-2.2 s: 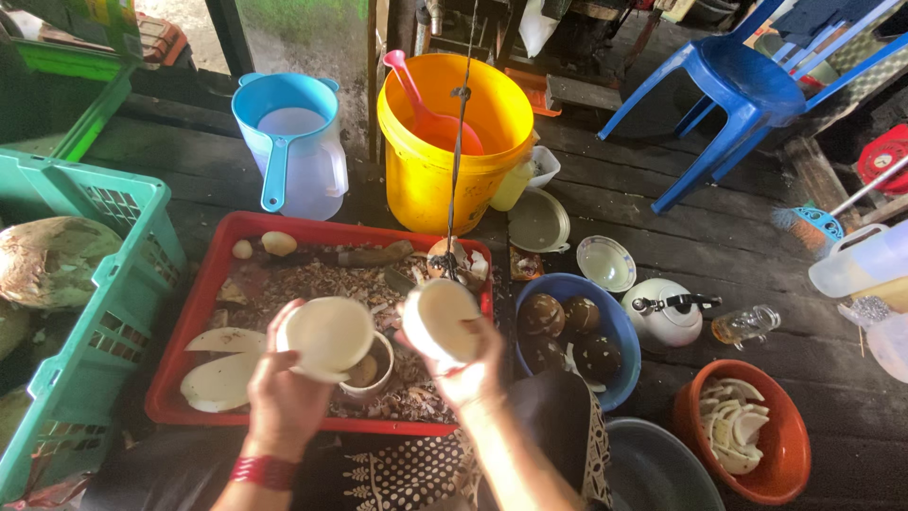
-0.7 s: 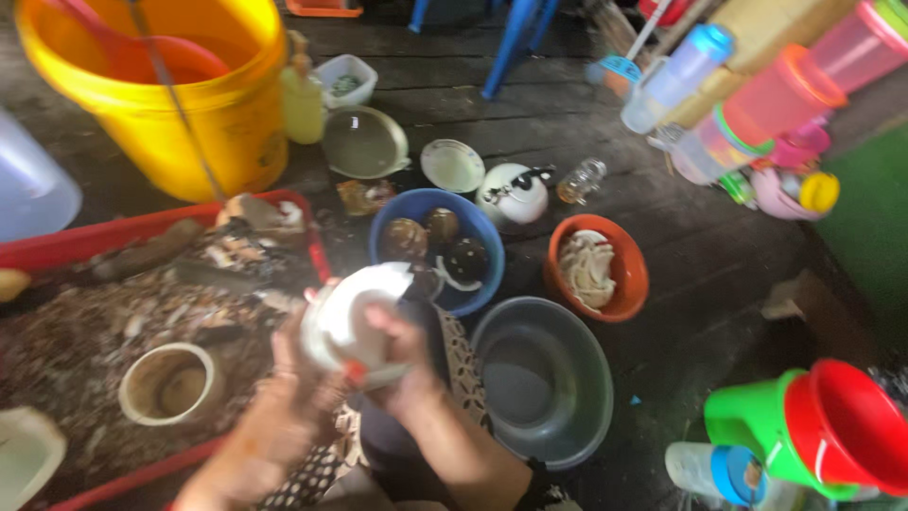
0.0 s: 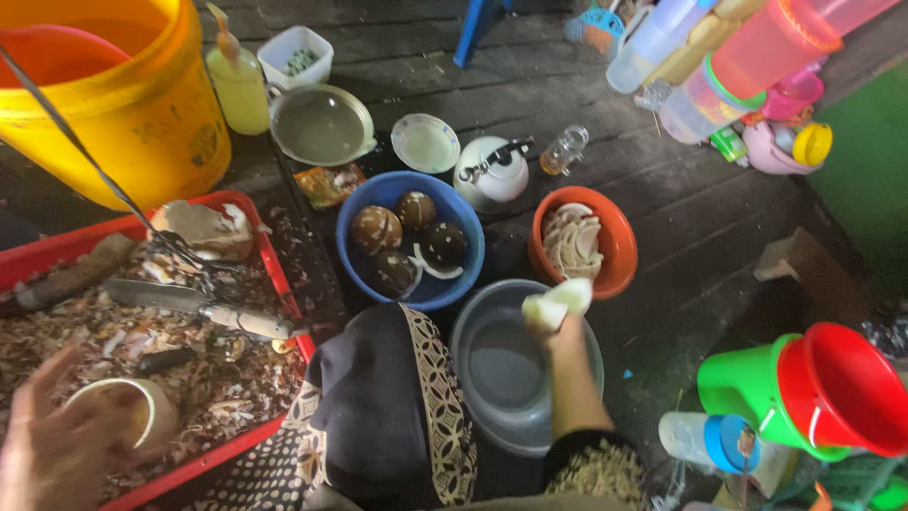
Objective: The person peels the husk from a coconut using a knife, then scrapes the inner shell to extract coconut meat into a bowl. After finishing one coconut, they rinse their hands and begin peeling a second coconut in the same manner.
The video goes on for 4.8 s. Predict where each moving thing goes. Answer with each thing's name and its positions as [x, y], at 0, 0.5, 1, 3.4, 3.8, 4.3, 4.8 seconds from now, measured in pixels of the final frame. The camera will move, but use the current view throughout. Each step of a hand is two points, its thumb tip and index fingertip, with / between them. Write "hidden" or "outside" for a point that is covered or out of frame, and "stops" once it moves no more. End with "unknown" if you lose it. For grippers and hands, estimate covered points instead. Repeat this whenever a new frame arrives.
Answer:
white coconut meat half: [553, 307] [582, 230] stops
white coconut meat half: [563, 301] [585, 225] stops
pink plastic water dipper: [50, 57] [50, 57] [50, 57] [50, 57] [50, 57] [29, 3] [101, 62]
left hand: [126, 408]/[69, 362] outside outside outside outside outside outside
right hand: [578, 288]/[552, 284] [449, 201]/[431, 205] [158, 314]/[114, 315] [286, 179]/[277, 159] outside [54, 9]/[83, 20] [69, 55]/[88, 46]

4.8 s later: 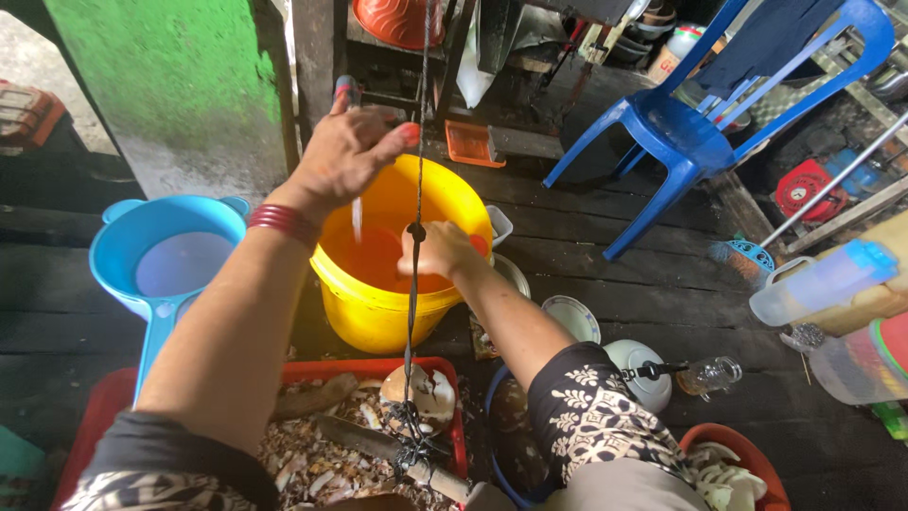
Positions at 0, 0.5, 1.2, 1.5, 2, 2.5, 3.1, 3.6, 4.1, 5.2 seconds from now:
pink plastic water dipper: [404, 261] [443, 220] [628, 391] [636, 388] [549, 369] [489, 305] [489, 305] [489, 305] [505, 290] [614, 358]
left hand: [410, 139]/[395, 151] [398, 340]/[396, 333] [570, 408]/[558, 406] [606, 418]/[572, 390] [575, 415]/[542, 338] [524, 455]/[525, 423] [503, 436]/[522, 407] [416, 295]/[399, 314] [409, 294]/[393, 316] [559, 449]/[546, 394]
right hand: [405, 268]/[414, 261] [488, 247]/[486, 254] [666, 428]/[689, 426] [689, 444]/[686, 452] [571, 417]/[559, 424] [500, 396]/[496, 391] [511, 345]/[517, 330] [486, 295]/[489, 286] [527, 310]/[518, 302] [594, 389]/[576, 377]

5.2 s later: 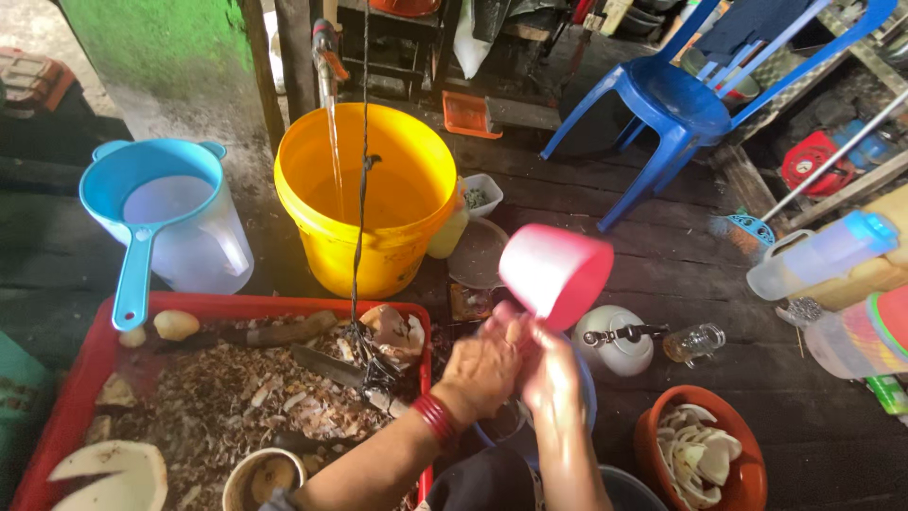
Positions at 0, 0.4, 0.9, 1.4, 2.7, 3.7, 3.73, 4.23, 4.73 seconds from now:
pink plastic water dipper: [555, 275] [385, 151] [349, 212] [432, 140] [553, 268] [369, 178] [379, 169] [570, 289] [619, 331]
left hand: [517, 372]/[509, 325] [379, 243]/[370, 236] [377, 244]/[363, 246] [384, 256]/[360, 225] [553, 326]/[535, 257] [375, 268]/[356, 241] [375, 268]/[355, 240] [311, 387]/[301, 339] outside
right hand: [549, 317]/[534, 307] [422, 196]/[426, 195] [367, 204]/[375, 204] [484, 161]/[484, 188] [561, 303]/[532, 299] [406, 190]/[409, 191] [414, 180]/[416, 185] [595, 311]/[612, 312] [621, 363]/[623, 368]

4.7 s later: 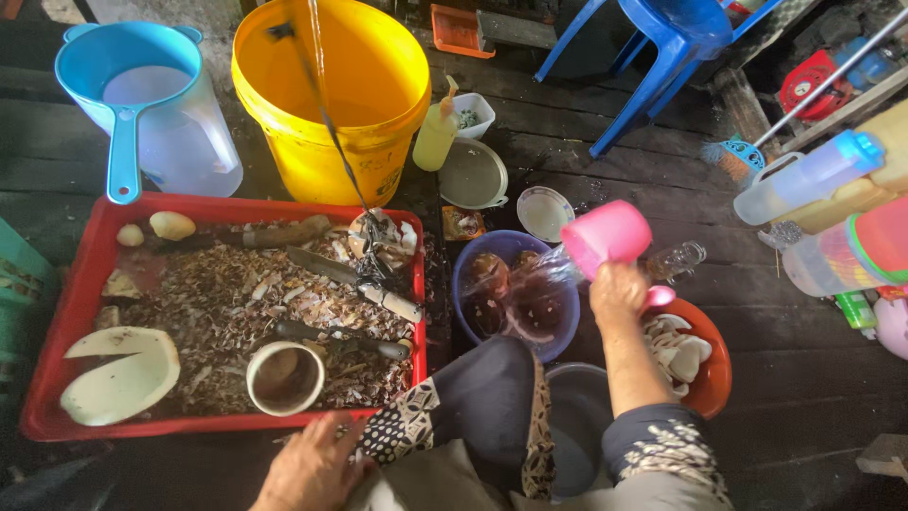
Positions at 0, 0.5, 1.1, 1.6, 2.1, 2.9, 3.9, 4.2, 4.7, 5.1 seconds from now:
pink plastic water dipper: [607, 241] [386, 52] [357, 108] stops
brown shelled coconut: [487, 315] [487, 315] [487, 315] [516, 315] [574, 262] [507, 239] [550, 240] [532, 255] [263, 340] [263, 356]
left hand: [361, 467]/[356, 426] outside/[375, 454] unknown
right hand: [607, 272]/[608, 278] [436, 84]/[439, 42] [495, 295]/[502, 289] [534, 307]/[533, 305] [611, 255]/[573, 233] [544, 246]/[534, 224] [595, 251]/[562, 223] [576, 234]/[555, 213] [380, 354]/[348, 333] [361, 332]/[340, 304]

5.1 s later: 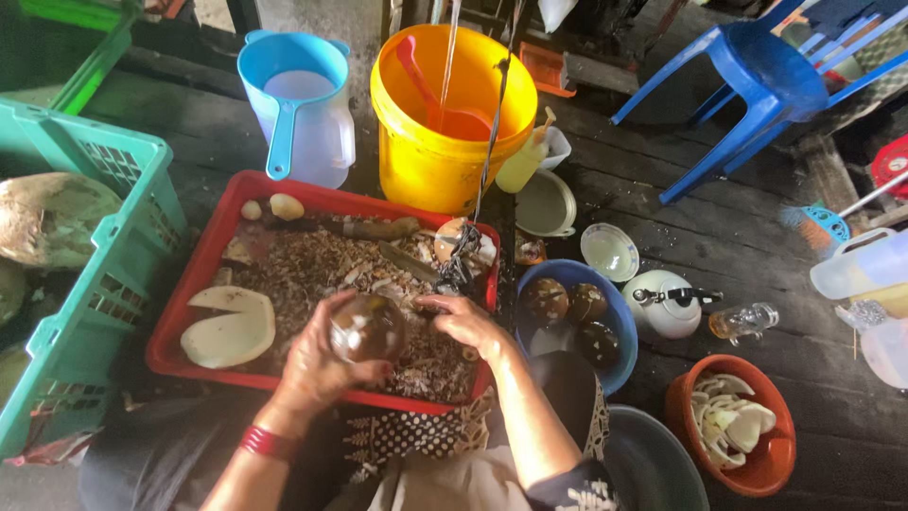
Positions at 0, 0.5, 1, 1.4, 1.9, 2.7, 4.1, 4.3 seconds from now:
brown shelled coconut: [366, 329] [367, 327] [350, 345] [367, 336] [355, 332] [359, 331] [359, 329] [366, 325]
small dark peeling knife: hidden [389, 282] [330, 337] [373, 279] [363, 298] [345, 329] hidden hidden
left hand: [392, 371]/[354, 290] [393, 372]/[345, 287] [385, 365]/[362, 293] [382, 376]/[364, 291] [374, 353]/[367, 289] [384, 350]/[360, 288] [386, 354]/[365, 282] [387, 362]/[364, 290]
right hand: [432, 330]/[416, 301] [395, 308]/[383, 300] [361, 335]/[357, 309] [376, 314]/[377, 283] [374, 325]/[367, 307] [379, 322]/[374, 301] [399, 307]/[379, 302] [389, 304]/[377, 319]

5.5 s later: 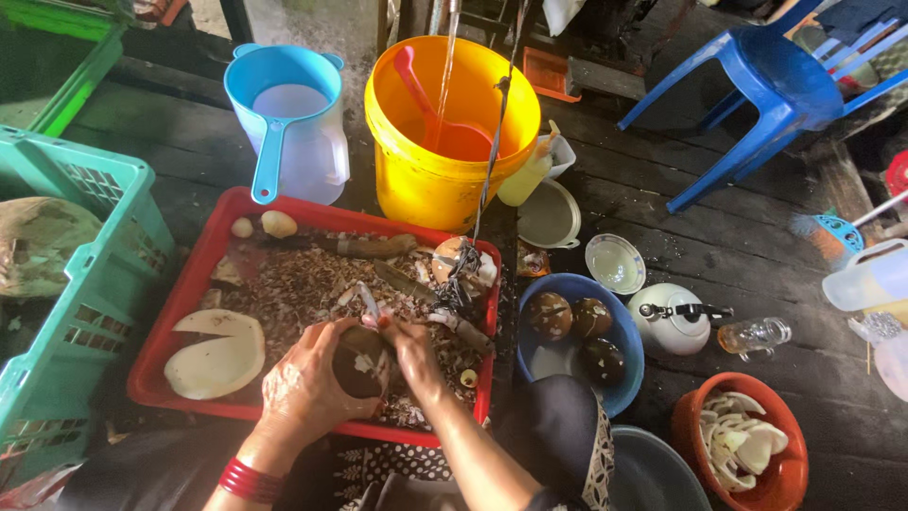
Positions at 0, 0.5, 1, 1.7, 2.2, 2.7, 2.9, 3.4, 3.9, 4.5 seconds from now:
brown shelled coconut: [362, 362] [352, 374] [342, 377] [340, 371] [338, 370] [365, 373] [348, 370] [353, 371] [373, 368] [363, 350]
small dark peeling knife: [372, 305] [351, 334] [325, 371] [327, 356] [324, 360] [371, 307] [329, 352] [350, 330] [368, 310] hidden
left hand: [374, 407]/[351, 321] [378, 415]/[359, 327] [375, 385]/[362, 320] [367, 384]/[353, 318] [380, 380]/[345, 307] [375, 405]/[359, 329] [381, 389]/[362, 324] [375, 388]/[353, 323] [378, 414]/[371, 326] [374, 393]/[362, 310]
right hand: [378, 327]/[364, 330] [377, 357]/[374, 362] [365, 359]/[360, 346] [372, 347]/[371, 329] [375, 346]/[373, 342] [382, 326]/[369, 314] [357, 351]/[358, 330] [386, 323]/[373, 327] [383, 321]/[368, 321] [385, 336]/[374, 330]

